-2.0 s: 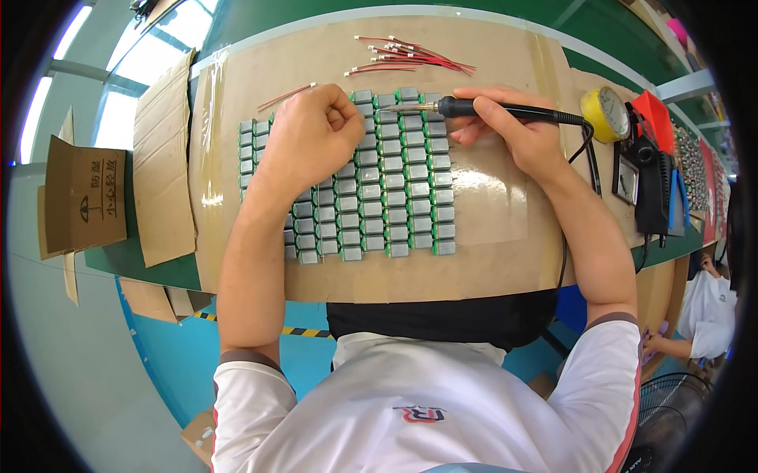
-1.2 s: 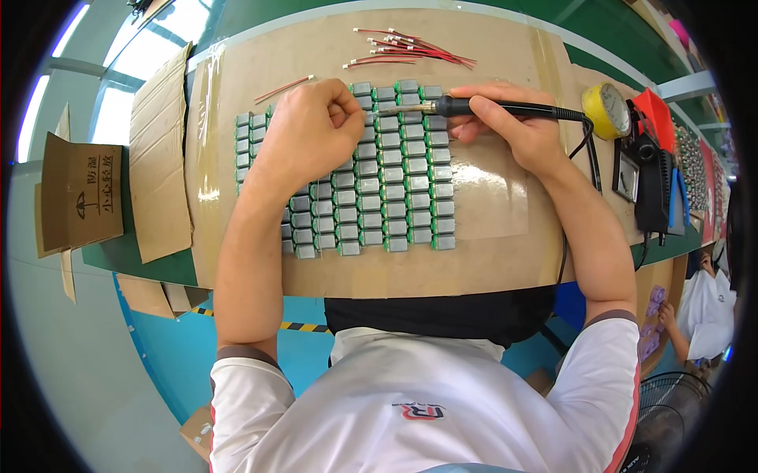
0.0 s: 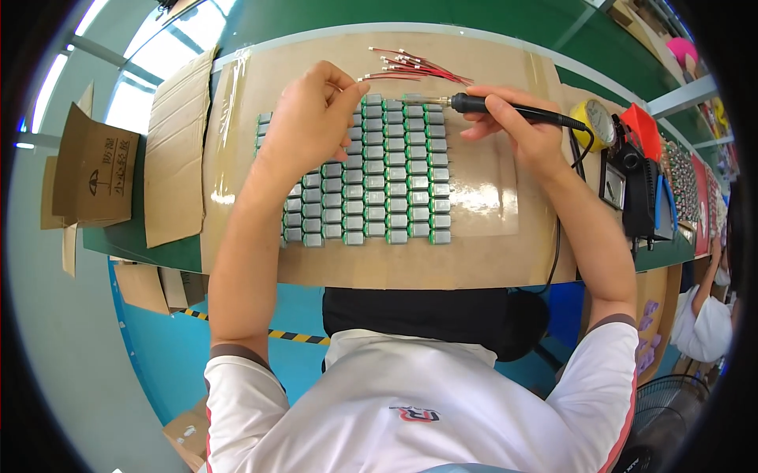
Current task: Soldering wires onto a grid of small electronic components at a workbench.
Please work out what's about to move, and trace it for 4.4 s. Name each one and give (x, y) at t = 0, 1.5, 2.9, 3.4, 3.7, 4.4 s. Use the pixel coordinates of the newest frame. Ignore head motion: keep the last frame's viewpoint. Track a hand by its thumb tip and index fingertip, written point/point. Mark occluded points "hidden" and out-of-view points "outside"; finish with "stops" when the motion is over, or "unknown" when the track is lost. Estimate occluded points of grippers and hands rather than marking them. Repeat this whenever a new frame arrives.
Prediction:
black soldering iron: (491, 106) (476, 126) (479, 133) stops
thin silver solder wire: (361, 83) (370, 126) (374, 130) stops
left hand: (364, 91)/(351, 102) (366, 131)/(357, 132) (368, 136)/(362, 135) stops
right hand: (490, 103)/(470, 92) (472, 124)/(455, 115) (478, 132)/(460, 121) (472, 133)/(456, 122) stops

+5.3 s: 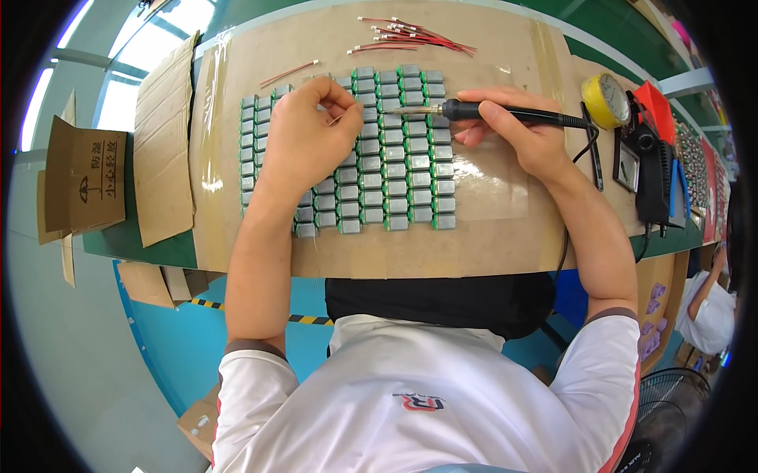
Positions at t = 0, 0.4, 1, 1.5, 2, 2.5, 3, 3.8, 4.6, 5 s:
black soldering iron: (484, 111) (481, 112) (480, 114) (480, 113) (481, 112) (485, 114) (490, 114) (488, 124) (482, 127) (482, 128)
thin silver solder wire: (360, 105) (364, 110) (367, 111) (371, 111) (373, 110) (352, 116) (346, 117) (358, 115) (366, 123) (368, 124)
left hand: (356, 108)/(345, 112) (360, 115)/(352, 117) (362, 115)/(353, 117) (366, 117)/(356, 118) (367, 114)/(358, 116) (349, 118)/(345, 117) (339, 123)/(338, 125) (354, 124)/(346, 128) (361, 132)/(356, 131) (362, 131)/(359, 128)

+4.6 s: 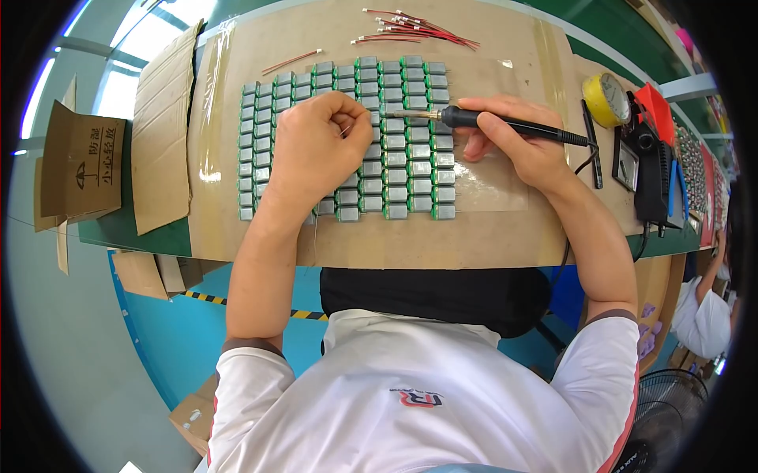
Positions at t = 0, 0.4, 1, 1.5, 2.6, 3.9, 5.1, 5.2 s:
thin silver solder wire: (368, 112) (370, 113) (374, 113) (362, 110) (369, 120) (361, 126) stops
left hand: (362, 121)/(358, 120) (364, 120)/(361, 117) (366, 119)/(364, 114) (355, 115)/(350, 116) (361, 127)/(358, 126) (355, 135)/(350, 135) stops

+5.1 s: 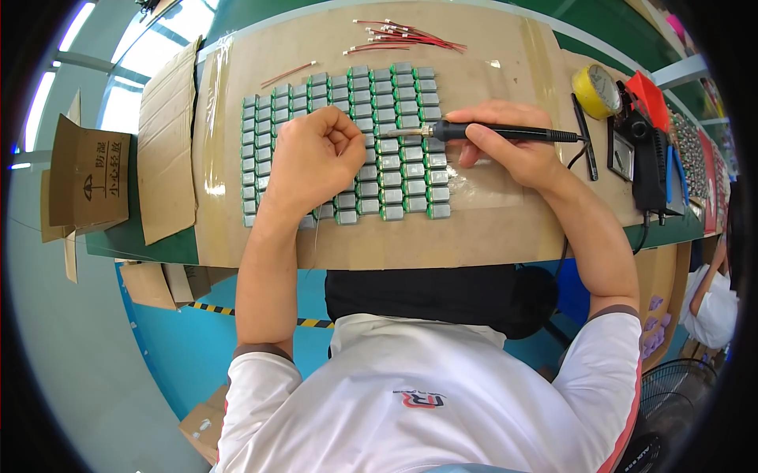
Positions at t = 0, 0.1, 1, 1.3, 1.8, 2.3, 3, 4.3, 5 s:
thin silver solder wire: (362, 134) (362, 134) (365, 133) (365, 132) (350, 124) (353, 140) (357, 141) (360, 142) (364, 147)
left hand: (353, 142)/(351, 144) (354, 142)/(351, 143) (355, 141)/(354, 141) (357, 137)/(354, 138) (347, 128)/(339, 131) (350, 148)/(345, 149) (352, 150)/(348, 151) (354, 151)/(351, 151) (356, 154)/(354, 155)

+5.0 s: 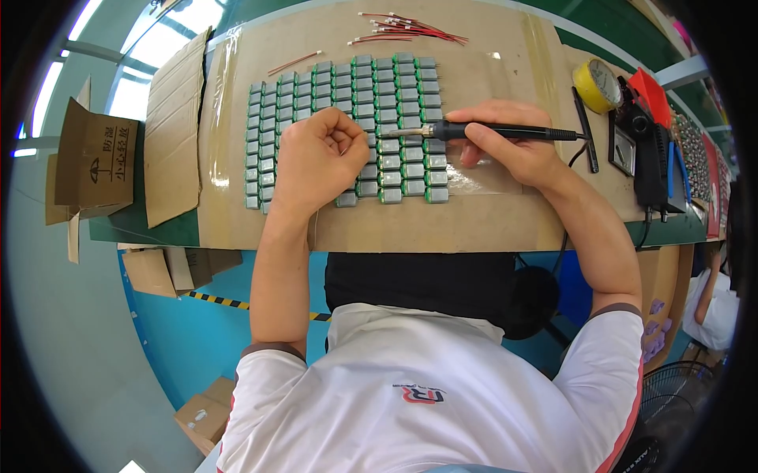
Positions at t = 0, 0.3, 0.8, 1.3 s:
thin silver solder wire: (366, 134) (367, 133) (368, 133) (351, 111)
left hand: (358, 140)/(356, 141) (360, 140)/(356, 141) (362, 139)/(359, 138) (353, 120)/(349, 120)

